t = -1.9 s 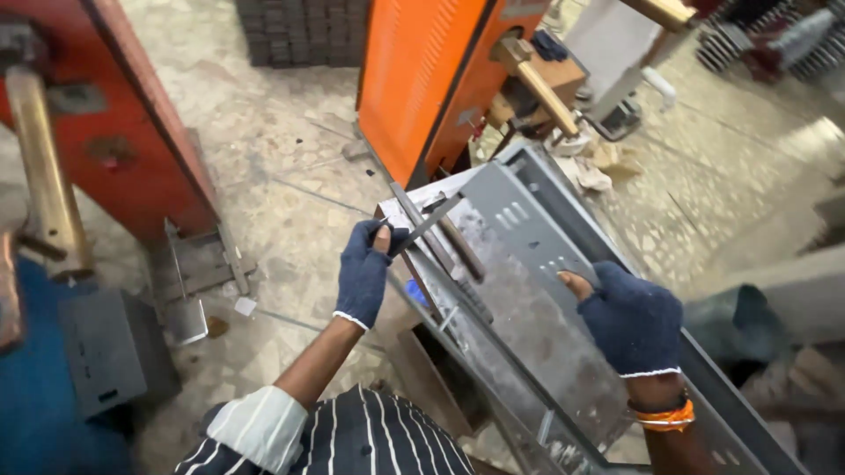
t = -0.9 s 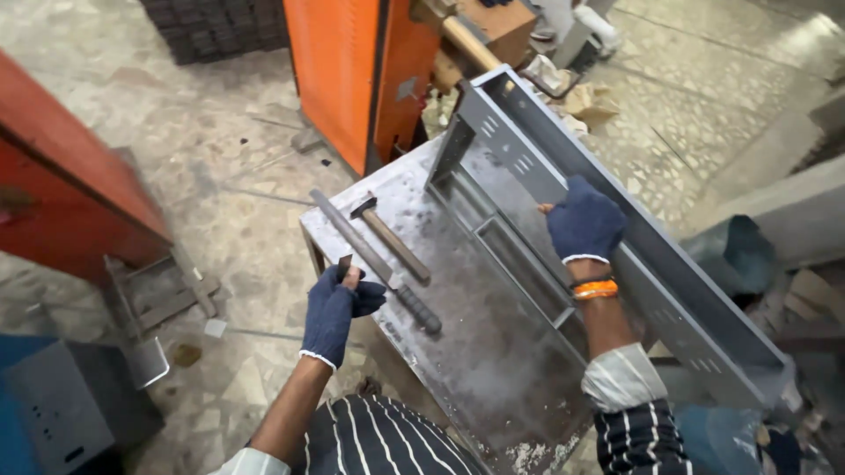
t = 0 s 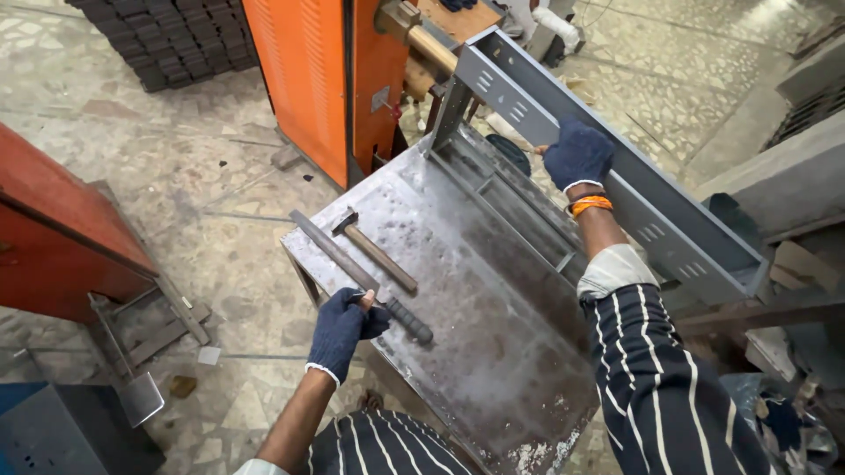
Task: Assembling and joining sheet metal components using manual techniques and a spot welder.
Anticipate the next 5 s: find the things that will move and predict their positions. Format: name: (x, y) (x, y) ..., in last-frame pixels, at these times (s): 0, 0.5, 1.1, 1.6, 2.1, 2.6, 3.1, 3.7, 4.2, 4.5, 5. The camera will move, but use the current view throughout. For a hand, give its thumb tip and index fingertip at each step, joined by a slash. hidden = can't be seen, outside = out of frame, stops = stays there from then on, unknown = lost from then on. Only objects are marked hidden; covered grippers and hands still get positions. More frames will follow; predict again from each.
dark grey vented sheet metal frame: (581, 198) (594, 205) outside stops
long flat file with black handle: (360, 276) (360, 276) (360, 276) (354, 275) (340, 275) (66, 400) outside outside outside outside outside
small flat metal strip: (359, 296) (362, 293) (343, 289) (274, 315) (188, 378) hidden hidden hidden hidden hidden hidden
left hand: (370, 292)/(374, 301) (374, 290)/(377, 303) (355, 285)/(361, 293) (284, 309)/(292, 309) (214, 353)/(217, 361) outside outside outside outside outside outside
right hand: (536, 146)/(560, 129) (538, 148)/(554, 118) (456, 223)/(456, 207) (381, 302)/(389, 281) (358, 306)/(363, 297) (169, 413)/(169, 374) outside outside outside outside outside

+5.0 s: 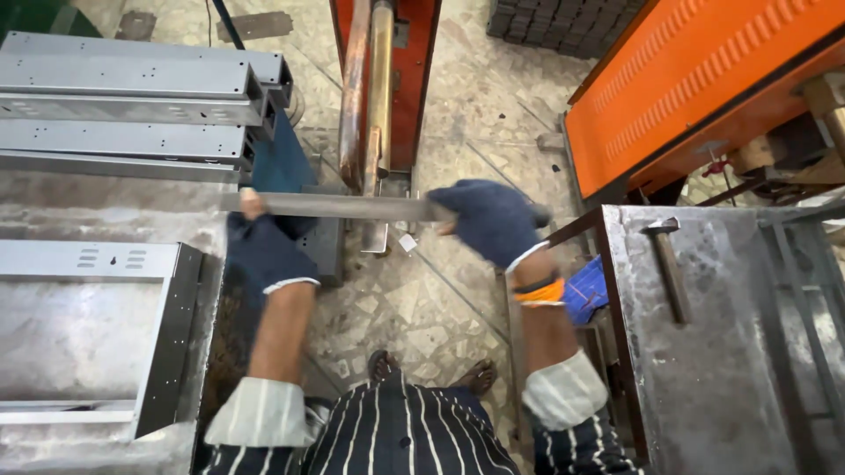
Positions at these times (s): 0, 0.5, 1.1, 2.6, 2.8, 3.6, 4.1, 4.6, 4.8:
long flat file with black handle: (385, 208) (405, 196) (392, 201) (645, 289) (638, 286) (651, 301) stops
light grey vented sheet metal frame: (73, 332) (73, 332) (73, 332) hidden hidden (63, 357) (51, 349) (109, 334) (200, 327)
small flat metal strip: hidden hidden hidden (464, 291) (453, 292) (199, 312) hidden hidden hidden
left hand: (252, 190)/(263, 197) (242, 167)/(245, 161) (230, 172)/(240, 175) (494, 282)/(494, 292) (481, 282)/(481, 291) (204, 290)/(196, 297) (188, 324)/(166, 339) (281, 302)/(263, 304) (377, 300)/(365, 294)
right hand: (436, 233)/(431, 196) (461, 224)/(457, 181) (451, 225)/(454, 184) (634, 330)/(643, 327) (635, 325)/(637, 320) (360, 311)/(353, 301) (360, 312)/(352, 301) (423, 318)/(419, 306) (441, 312)/(438, 301)

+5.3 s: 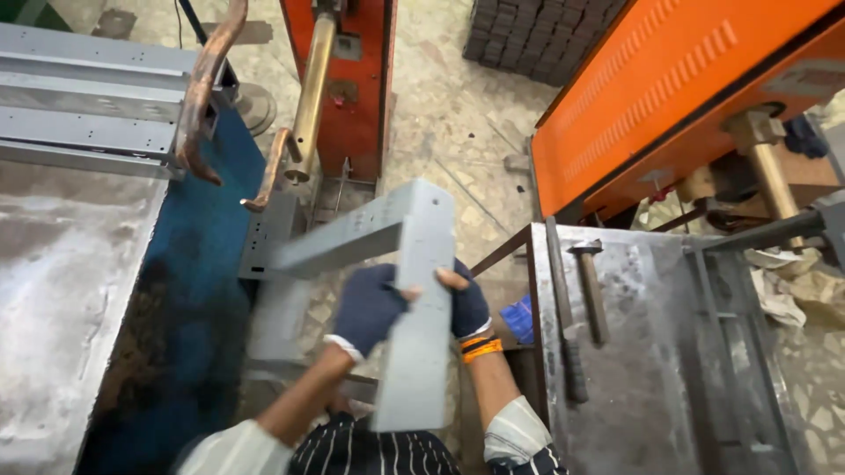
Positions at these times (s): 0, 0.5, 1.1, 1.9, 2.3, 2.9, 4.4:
light grey vented sheet metal frame: (357, 303) (449, 325) (347, 336) (314, 290) (312, 286) (295, 284) (300, 291)
small flat metal strip: hidden (409, 320) (285, 375) (240, 299) (221, 267) (241, 201) (277, 184)
left hand: (417, 291)/(408, 283) (435, 313)/(431, 313) (311, 348)/(325, 349) (305, 317)/(320, 287) (225, 252)/(232, 216) (242, 202)/(242, 190) (282, 185)/(286, 167)
right hand: (443, 273)/(424, 257) (462, 291)/(446, 267) (319, 277)/(308, 265) (298, 275)/(305, 188) stops

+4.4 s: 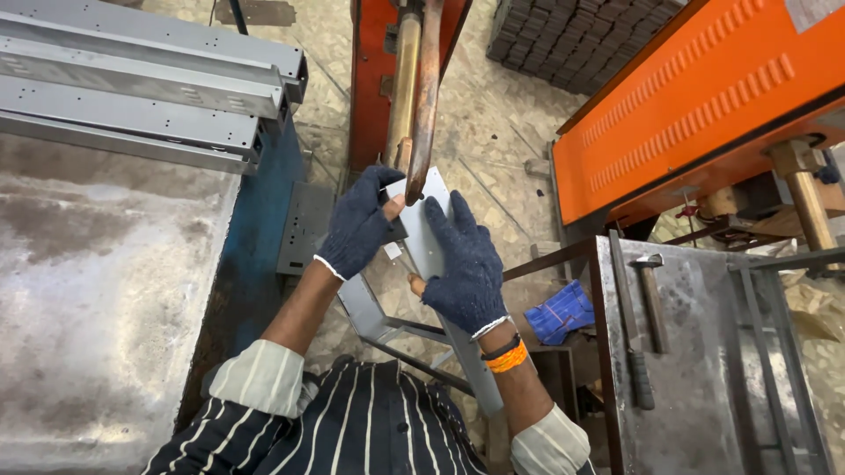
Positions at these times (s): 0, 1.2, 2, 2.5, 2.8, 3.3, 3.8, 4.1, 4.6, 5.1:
light grey vented sheet metal frame: (420, 301) (431, 301) (436, 296) (446, 296) (449, 294) (460, 291) stops
left hand: (404, 196)/(397, 177) (419, 240)/(392, 180) (414, 225)/(388, 183) (421, 219)/(392, 182) (418, 220)/(390, 184) (423, 218)/(389, 185) (417, 214)/(386, 184) (400, 217)/(387, 183) (416, 220)/(393, 183) (411, 223)/(392, 186)

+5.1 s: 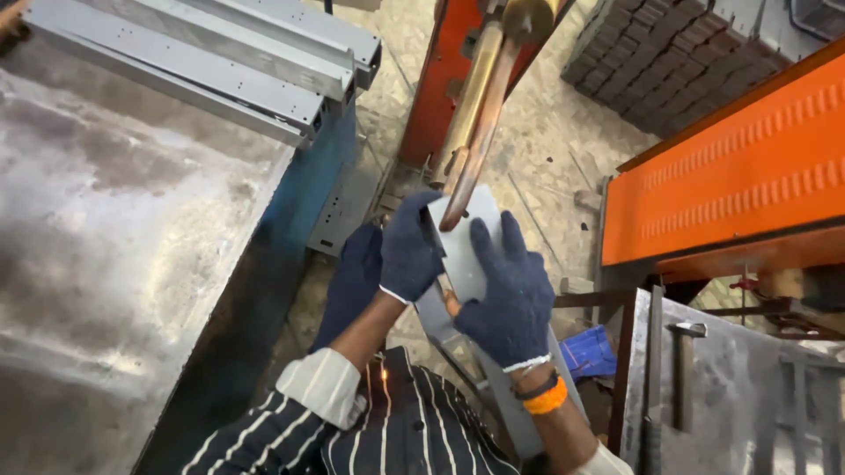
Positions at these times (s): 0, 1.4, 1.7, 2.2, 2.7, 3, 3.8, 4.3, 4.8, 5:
light grey vented sheet metal frame: (486, 323) (481, 327) (491, 322) (505, 323) (491, 320) (474, 325) (485, 352) (489, 406) (476, 417) (475, 418)
left hand: (446, 238)/(435, 197) (453, 249)/(437, 198) (454, 251)/(430, 206) (452, 265)/(423, 218) (456, 251)/(435, 199) (462, 251)/(442, 197) (445, 295)/(436, 241) (415, 311)/(439, 282) (376, 290)/(379, 298) (380, 275)/(389, 280)
right hand: (450, 294)/(476, 223) (447, 298)/(472, 227) (459, 302)/(473, 228) (467, 308)/(474, 234) (461, 298)/(478, 220) (457, 301)/(481, 226) (445, 323)/(513, 264) (447, 370)/(512, 313) (436, 394)/(518, 342) (457, 427)/(555, 363)

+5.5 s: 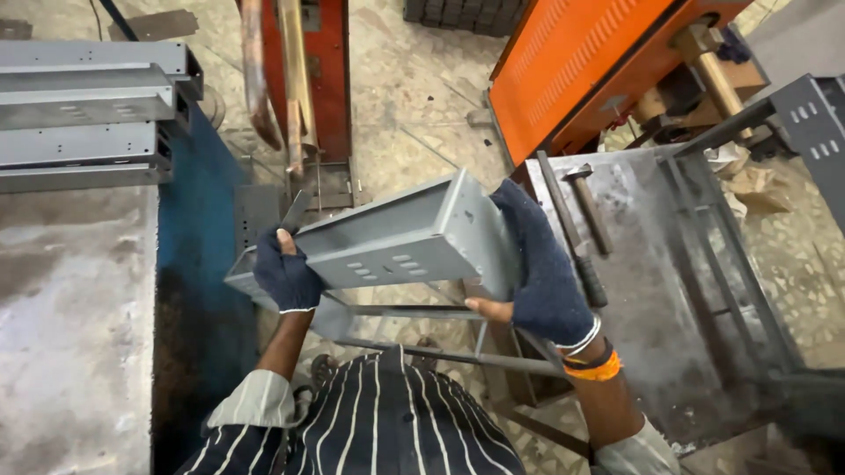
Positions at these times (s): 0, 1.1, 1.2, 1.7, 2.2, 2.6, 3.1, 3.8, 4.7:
wooden-handled hammer: (590, 208) (590, 208) (590, 208) (573, 200) (577, 244) (594, 238) (581, 244) (572, 248) (564, 276)
light grey vented sheet metal frame: (403, 290) (401, 265) (408, 262) (386, 256) (385, 262) (371, 264) (363, 269) (356, 273) (353, 273)
small flat metal strip: (294, 212) (359, 204) (366, 200) (377, 195) (375, 191) (368, 185) (363, 183) (355, 192) (350, 198)
left hand: (281, 228)/(291, 240) (348, 219)/(342, 223) (352, 217)/(349, 222) (370, 208)/(367, 220) (366, 205)/(364, 215) (358, 196)/(351, 210) (354, 195)/(349, 204) (344, 209)/(340, 218) (345, 214)/(337, 221)
right hand: (467, 301)/(510, 189) (534, 263)/(538, 180) (540, 259)/(538, 180) (561, 204)/(575, 196) (584, 215)/(564, 224) (586, 226)/(572, 228) (574, 232)/(556, 233) (567, 233)/(551, 235) (557, 249)/(539, 252)

